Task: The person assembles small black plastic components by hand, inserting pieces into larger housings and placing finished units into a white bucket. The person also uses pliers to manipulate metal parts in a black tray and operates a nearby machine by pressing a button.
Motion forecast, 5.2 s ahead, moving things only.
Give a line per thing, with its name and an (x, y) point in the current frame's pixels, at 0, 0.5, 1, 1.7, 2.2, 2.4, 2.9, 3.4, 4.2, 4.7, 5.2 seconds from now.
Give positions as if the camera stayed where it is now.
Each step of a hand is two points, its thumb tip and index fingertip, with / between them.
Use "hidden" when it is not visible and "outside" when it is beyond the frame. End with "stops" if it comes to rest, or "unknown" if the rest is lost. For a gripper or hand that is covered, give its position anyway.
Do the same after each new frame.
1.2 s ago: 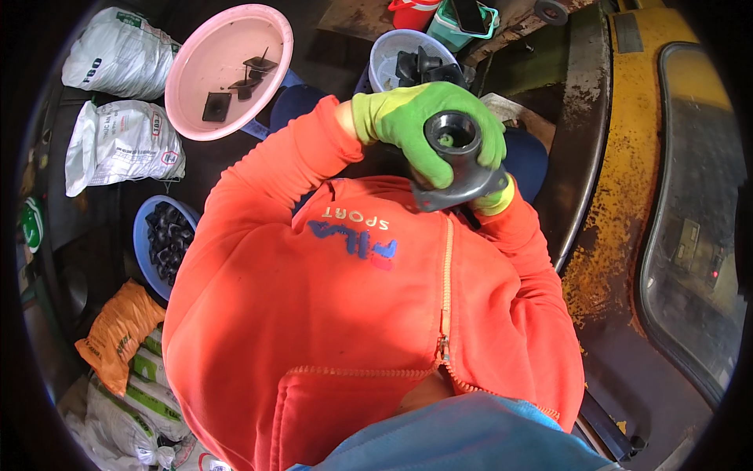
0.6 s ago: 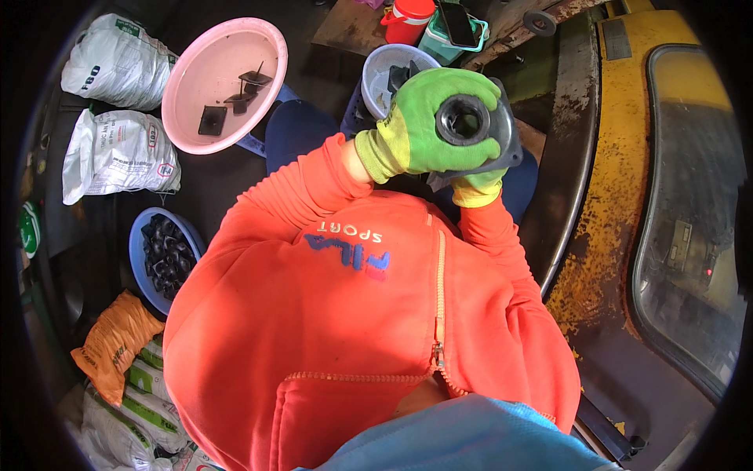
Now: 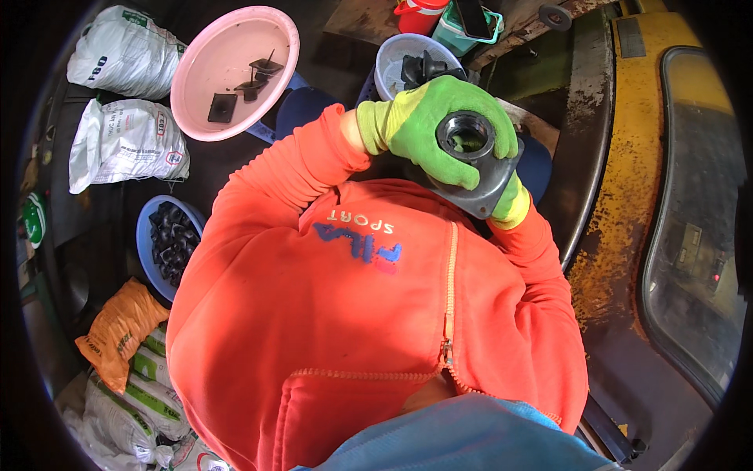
black plastic flanged housing: (473, 155) (486, 107) (487, 135) (459, 151) (485, 133) (477, 161) (455, 105) (425, 94) (436, 77) (447, 70) (453, 95)
small dark trimming knife: hidden hidden hidden hidden hidden hidden (487, 115) (483, 98) (464, 102) (464, 134) (500, 93)
left hand: (465, 182)/(497, 149) (475, 145)/(512, 84) (497, 161)/(513, 114) (423, 186)/(501, 165) (494, 160)/(509, 109) (476, 189)/(504, 149) (449, 120)/(472, 89) (421, 61)/(444, 61) (432, 80)/(456, 36) (446, 102)/(450, 20) (447, 174)/(428, 23)
right hand: (426, 177)/(433, 131) (452, 118)/(459, 75) (463, 139)/(465, 91) (409, 164)/(441, 90) (465, 132)/(474, 81) (439, 184)/(437, 129) (498, 102)/(468, 89) (494, 99)/(492, 86) (463, 121)/(461, 102) (466, 120)/(439, 128) (477, 104)/(467, 77)

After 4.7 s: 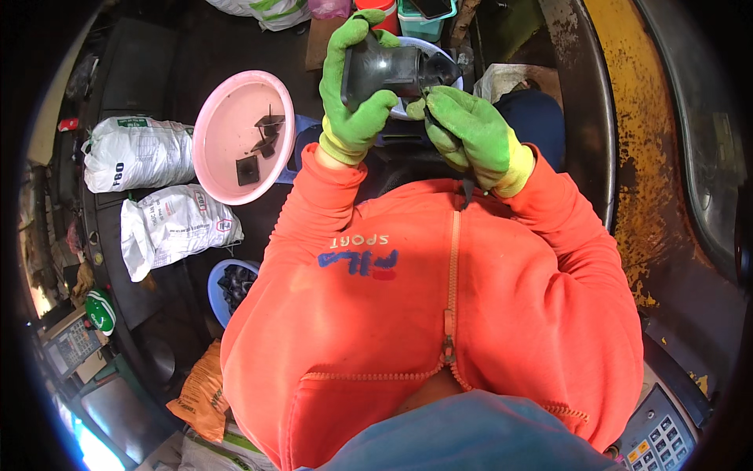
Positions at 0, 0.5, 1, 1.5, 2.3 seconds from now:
black plastic flanged housing: (384, 71) (399, 90) (383, 92) (380, 85) (381, 78)
small dark trimming knife: (438, 118) (453, 63) (431, 72) (429, 90) (427, 97)
left hand: (398, 99)/(362, 26) (436, 162)/(337, 43) (361, 77)/(390, 39) (363, 92)/(387, 31) (389, 110)/(364, 15)
right hand: (433, 104)/(413, 122) (436, 84)/(416, 63) (443, 74)/(425, 61) (437, 101)/(430, 83) (433, 111)/(420, 100)

